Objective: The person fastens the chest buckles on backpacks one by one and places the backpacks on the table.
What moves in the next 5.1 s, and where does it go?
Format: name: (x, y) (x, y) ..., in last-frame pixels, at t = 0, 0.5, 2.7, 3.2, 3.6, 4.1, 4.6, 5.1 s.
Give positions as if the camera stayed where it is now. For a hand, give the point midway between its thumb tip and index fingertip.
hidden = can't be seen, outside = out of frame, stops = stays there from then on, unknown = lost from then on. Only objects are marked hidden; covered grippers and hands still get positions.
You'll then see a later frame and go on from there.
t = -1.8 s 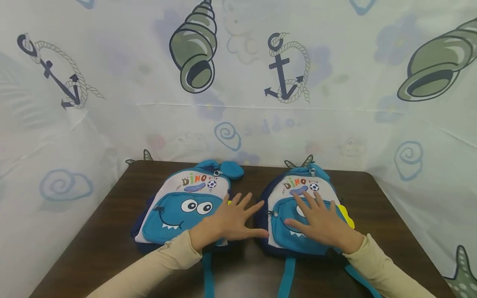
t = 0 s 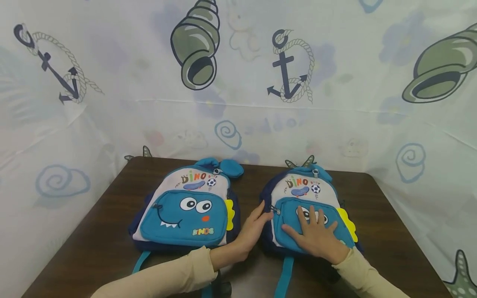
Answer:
blue dinosaur backpack: (306, 214) (310, 213) (321, 197) (323, 196) (325, 197) stops
left hand: (262, 206) (272, 201) (334, 166) (328, 164) (327, 164) (327, 164) (297, 157) (290, 185)

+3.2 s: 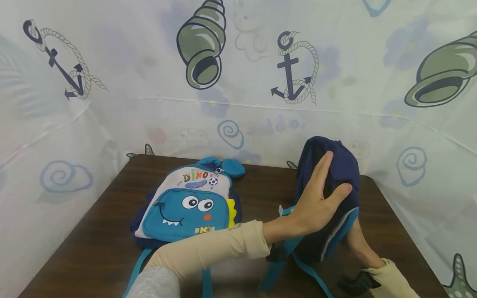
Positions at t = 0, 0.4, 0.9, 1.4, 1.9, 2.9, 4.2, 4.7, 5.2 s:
blue dinosaur backpack: (326, 197) (329, 198) (328, 199) (327, 200) (328, 201) (347, 208) (345, 210) (322, 212) (303, 216)
left hand: (332, 166) (330, 165) (330, 166) (301, 158) (292, 186) (315, 207) (322, 220) unknown

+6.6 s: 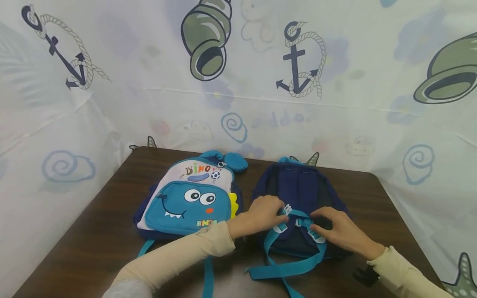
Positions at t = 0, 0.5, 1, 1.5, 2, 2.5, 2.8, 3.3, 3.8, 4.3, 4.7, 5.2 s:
left hand: (278, 217) (281, 214) (280, 212) (279, 210) (284, 206) (285, 203) (291, 202) (297, 203) (298, 206) (292, 217) (289, 221) (285, 203)
right hand: (304, 222) (292, 226) (290, 226) (290, 225) (301, 221) (315, 210) (316, 203) (312, 204) (308, 206) (301, 217) (297, 222) (295, 205)

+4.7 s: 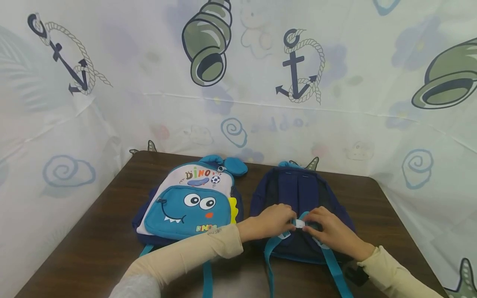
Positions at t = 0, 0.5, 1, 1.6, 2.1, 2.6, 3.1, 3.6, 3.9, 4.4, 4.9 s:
blue dinosaur backpack: (190, 204) (190, 204) (190, 204) (190, 204) (190, 204) (190, 204) (190, 204) (193, 202) (190, 199) (182, 191) (178, 188)
left hand: (289, 226) (284, 207) (259, 202) (219, 199) (181, 201) (146, 209) (131, 207) (130, 201) (129, 191) (121, 169) (153, 148)
right hand: (296, 226) (294, 209) (280, 204) (250, 201) (217, 200) (191, 204) (191, 207) (192, 209) (190, 207) (184, 203) (179, 199)

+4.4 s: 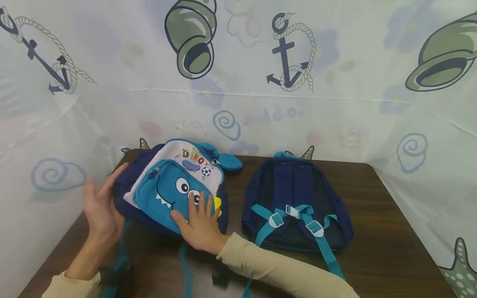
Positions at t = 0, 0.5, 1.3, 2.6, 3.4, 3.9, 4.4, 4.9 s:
blue dinosaur backpack: (174, 189) (168, 186) (173, 186) (180, 190) (187, 188) (193, 190) (192, 193) (186, 196)
left hand: (107, 170) (136, 147) (137, 137) (107, 156) (173, 214) (176, 210) (160, 207) (153, 207)
right hand: (177, 201) (171, 198) (198, 143) (155, 165) (167, 166) (178, 166) (198, 181) (203, 208)

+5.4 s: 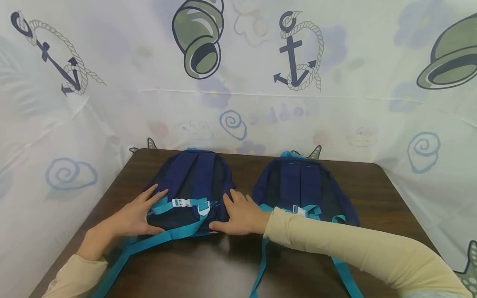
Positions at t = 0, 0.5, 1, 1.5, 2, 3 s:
left hand: (162, 209) (173, 202) (170, 205) (162, 196) (155, 182) unknown
right hand: (210, 208) (187, 203) (182, 205) (187, 197) (188, 186) unknown

